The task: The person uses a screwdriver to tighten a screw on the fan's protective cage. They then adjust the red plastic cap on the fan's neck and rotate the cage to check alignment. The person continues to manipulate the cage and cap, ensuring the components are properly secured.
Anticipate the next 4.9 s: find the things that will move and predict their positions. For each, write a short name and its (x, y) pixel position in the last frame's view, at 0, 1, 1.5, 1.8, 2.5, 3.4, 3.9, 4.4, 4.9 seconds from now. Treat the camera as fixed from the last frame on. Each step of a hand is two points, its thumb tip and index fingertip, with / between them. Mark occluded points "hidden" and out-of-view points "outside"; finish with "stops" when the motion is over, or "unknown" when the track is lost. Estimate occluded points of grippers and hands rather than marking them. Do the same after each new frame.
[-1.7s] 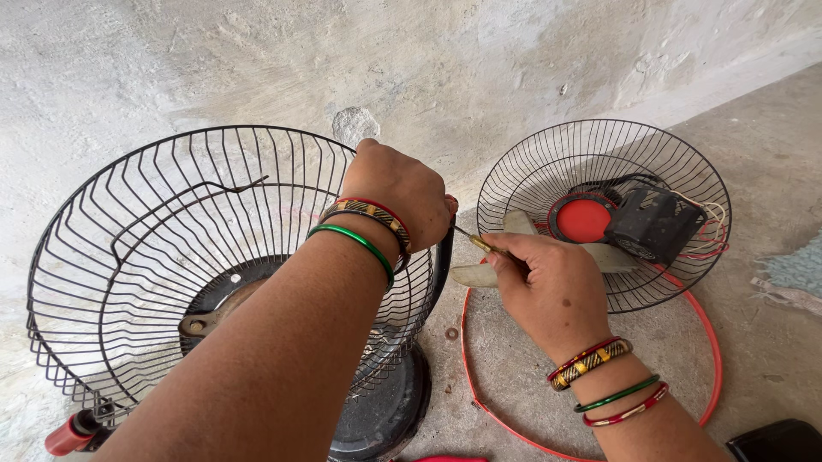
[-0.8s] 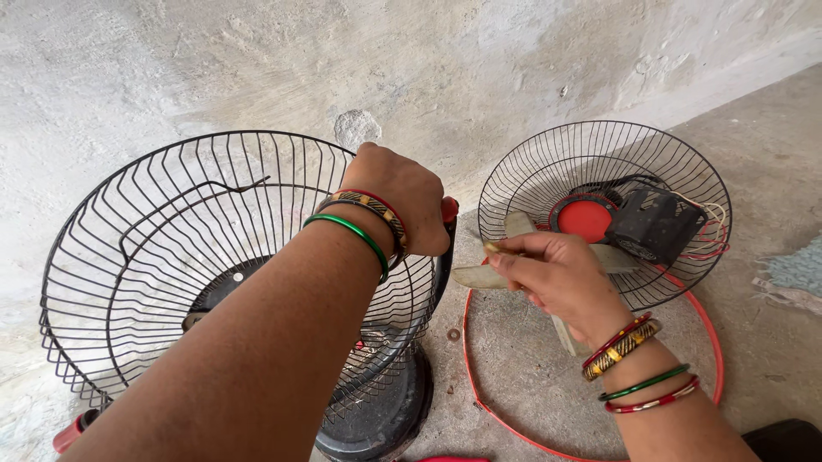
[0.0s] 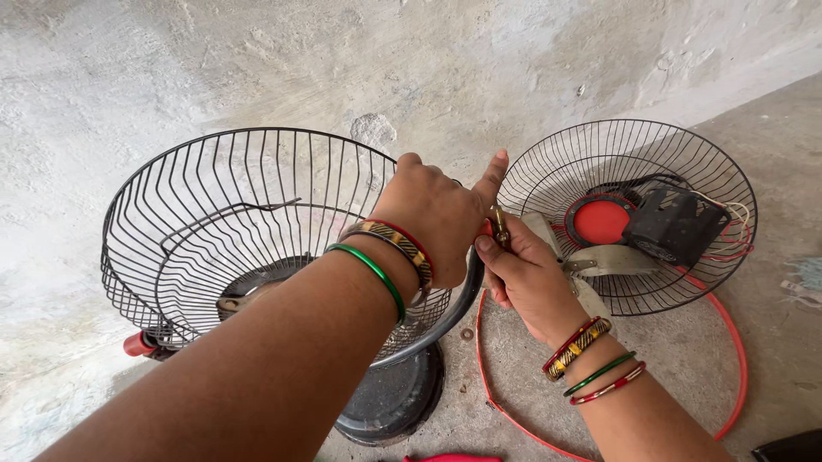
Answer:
small brass-coloured tester screwdriver: (498, 228) (535, 296) (521, 369) (529, 379) (535, 429) stops
black table fan with wire cage and motor: (267, 276) (296, 301) (309, 305) (305, 307) (304, 310) (284, 313) (277, 316) (239, 312) (262, 328)
red plastic pivot cap: (485, 228) (477, 268) (477, 268) (477, 268) (474, 267) (445, 322) (407, 378) outside outside
left hand: (440, 258)/(493, 156) (443, 216)/(388, 217) (442, 206)/(395, 216) (441, 208)/(398, 217) (373, 213)/(443, 123) (284, 197)/(281, 177) (281, 204)/(179, 116) (223, 253)/(180, 117) (252, 256)/(141, 199)
right hand: (482, 240)/(472, 236) (531, 256)/(507, 261) (523, 384)/(523, 367) (536, 396)/(535, 373) (479, 268)/(470, 254) (442, 332)/(449, 311) (395, 406)/(422, 373) outside/(292, 458) outside

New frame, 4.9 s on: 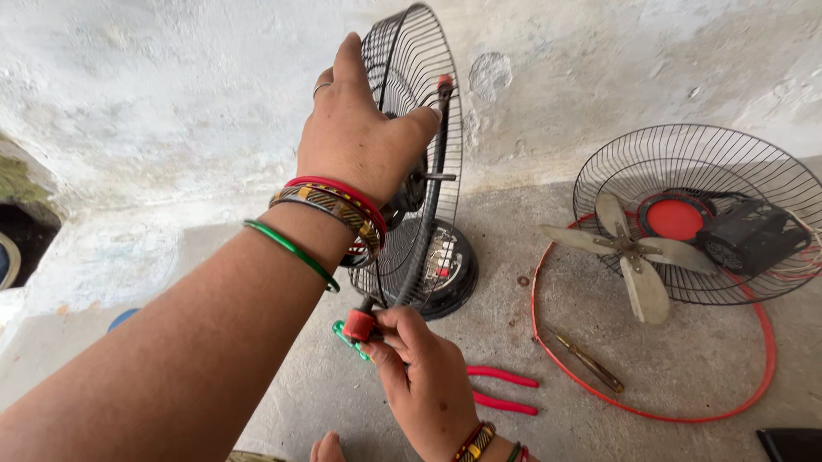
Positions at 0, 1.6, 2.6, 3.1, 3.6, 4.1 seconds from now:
black table fan with wire cage and motor: (405, 193) (394, 194) (394, 189) (405, 188) (398, 175) (409, 164)
red plastic pivot cap: (360, 325) (569, 177) hidden hidden (585, 191) (591, 188)
left hand: (422, 123)/(339, 36) (259, 187)/(257, 148) (249, 204)/(250, 199) (372, 171)/(334, 87) (568, 182)/(555, 160) (553, 181)/(538, 161)

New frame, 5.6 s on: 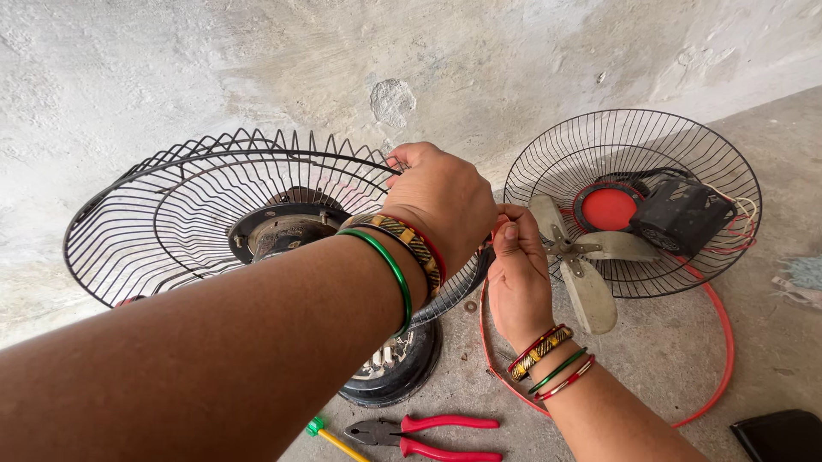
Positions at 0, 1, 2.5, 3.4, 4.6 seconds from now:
black table fan with wire cage and motor: (289, 234) (284, 233) (305, 276) (328, 265) (308, 269)
red plastic pivot cap: (495, 232) (497, 222) (502, 241) (522, 232) (510, 229)
left hand: (435, 242)/(426, 222) (434, 247)/(430, 225) (327, 215)/(290, 188) (285, 235)/(277, 205) (305, 242)/(282, 195)
right hand: (508, 225)/(488, 215) (487, 232)/(473, 198) (503, 247)/(482, 219) (539, 205)/(513, 215) (523, 223)/(501, 220)

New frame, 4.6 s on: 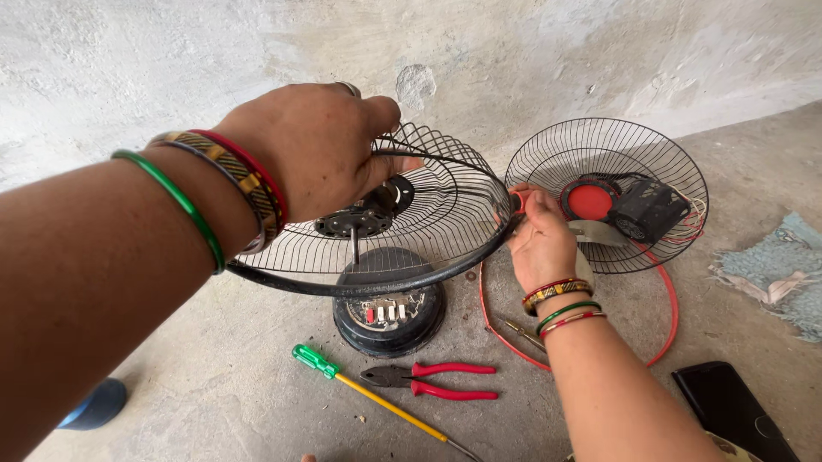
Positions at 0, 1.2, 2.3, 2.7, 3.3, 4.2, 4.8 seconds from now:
black table fan with wire cage and motor: (366, 212) (348, 204) (338, 205) (334, 192) (322, 199) (319, 198) (318, 183)
red plastic pivot cap: (520, 201) (534, 210) (525, 212) (521, 212) (520, 223) (509, 220) (507, 233)
left hand: (409, 171)/(377, 137) (489, 197)/(468, 176) (481, 251)/(477, 218) (477, 235)/(474, 216) (472, 228)/(478, 221) (462, 227)/(456, 221) (454, 236)/(445, 226)
right hand: (537, 194)/(518, 192) (523, 209)/(509, 205) (517, 218)/(515, 201) (510, 222)/(515, 213) (509, 228)/(512, 212) (489, 234)/(484, 219) (489, 252)/(490, 236)

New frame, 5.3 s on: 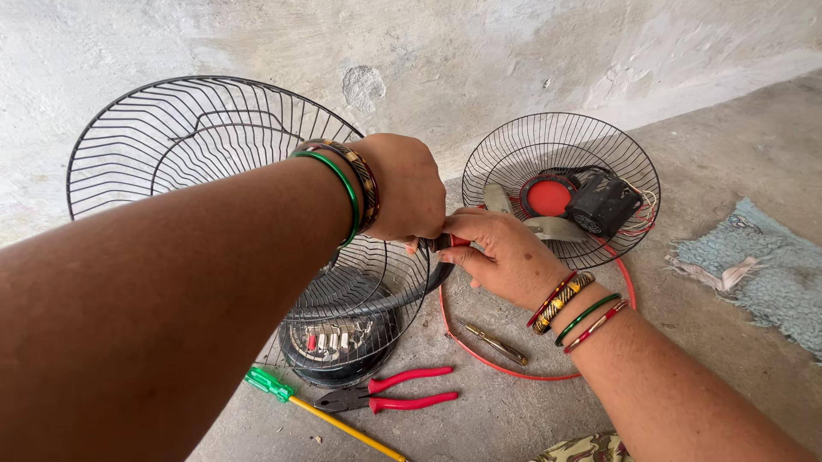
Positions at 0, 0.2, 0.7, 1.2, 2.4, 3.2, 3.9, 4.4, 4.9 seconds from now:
black table fan with wire cage and motor: (263, 205) (265, 209) (254, 201) (257, 203) (262, 197) (282, 247) (275, 237) (279, 236) (268, 237)
red plastic pivot cap: (459, 239) (458, 235) (459, 233) (456, 234) (469, 232) (462, 216) (451, 203) stops
left hand: (406, 250)/(391, 229) (406, 247)/(393, 228) (402, 242)/(390, 236) (400, 239)/(386, 220) (410, 234)/(395, 210) (417, 288)/(415, 280) (418, 285)/(412, 277) (424, 277)/(423, 269) (417, 273)/(414, 266)
right hand: (442, 257)/(432, 246) (443, 250)/(436, 241) (444, 246)/(442, 231) (442, 249)/(430, 231) (457, 246)/(444, 217) (462, 237)/(454, 208) (429, 271)/(436, 273) (404, 250)/(402, 243) (458, 260)/(457, 261)

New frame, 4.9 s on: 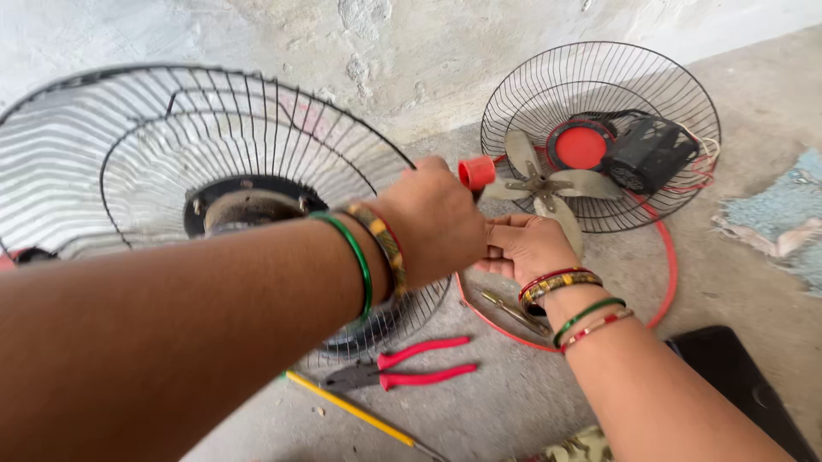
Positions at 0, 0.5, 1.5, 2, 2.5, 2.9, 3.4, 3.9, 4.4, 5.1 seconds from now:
black table fan with wire cage and motor: (250, 216) (242, 216) (244, 224) (247, 231) (249, 229) (250, 226) (254, 226) (249, 225) (251, 226) (260, 235)
red plastic pivot cap: (477, 172) (477, 172) (471, 195) (473, 195) (473, 195) (472, 197) (471, 199) (470, 200) (473, 201) (478, 204)
small metal washer: hidden (469, 267) (491, 192) (505, 190) (516, 190) (493, 195) (490, 191) (495, 193) (491, 190) (491, 180)
left hand: (436, 255)/(432, 246) (435, 253)/(424, 249) (412, 266)/(407, 258) (412, 270)/(406, 260) (416, 268)/(408, 259) (416, 271)/(407, 262) (409, 274)/(400, 270) (411, 272)/(401, 268) (412, 272)/(401, 267) (428, 266)/(420, 259)
right hand: (484, 229)/(482, 230) (487, 255)/(475, 251) (497, 207)/(510, 163) (499, 207)/(529, 145) (525, 194)/(570, 134) (499, 209)/(531, 157) (495, 205)/(513, 157) (516, 193)/(522, 157) (496, 197)/(497, 173) (516, 181)/(507, 146)

